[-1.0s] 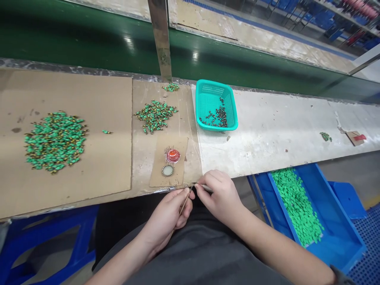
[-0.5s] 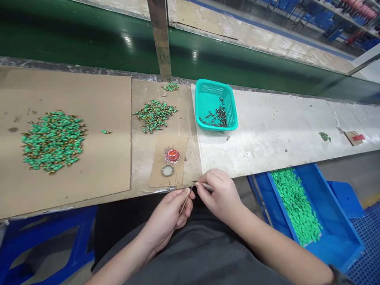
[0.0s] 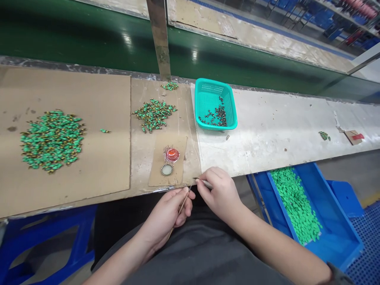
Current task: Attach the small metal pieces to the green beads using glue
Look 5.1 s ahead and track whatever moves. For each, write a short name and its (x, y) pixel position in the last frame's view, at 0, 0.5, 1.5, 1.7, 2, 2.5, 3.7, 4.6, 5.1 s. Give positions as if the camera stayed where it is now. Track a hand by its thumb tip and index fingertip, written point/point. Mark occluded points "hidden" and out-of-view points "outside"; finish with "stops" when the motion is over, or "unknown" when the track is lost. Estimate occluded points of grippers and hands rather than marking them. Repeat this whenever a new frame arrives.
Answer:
small dark-tipped metal tool: (203, 182) (202, 185) (206, 186) (203, 185) (203, 186) (203, 187) (202, 186) (203, 184) (208, 172)
left hand: (195, 186)/(192, 200) (193, 188)/(190, 200) (194, 189)/(192, 201) (196, 188)/(188, 209) (197, 187)/(189, 209) (198, 188)/(189, 209) (197, 188)/(189, 208) (196, 190)/(194, 204) (191, 188)/(190, 201)
right hand: (200, 180)/(200, 189) (199, 180)/(200, 189) (202, 181)/(203, 190) (200, 181)/(201, 190) (200, 181)/(201, 191) (200, 182)/(201, 192) (198, 180)/(200, 189) (201, 186)/(203, 188) (206, 170)/(207, 174)

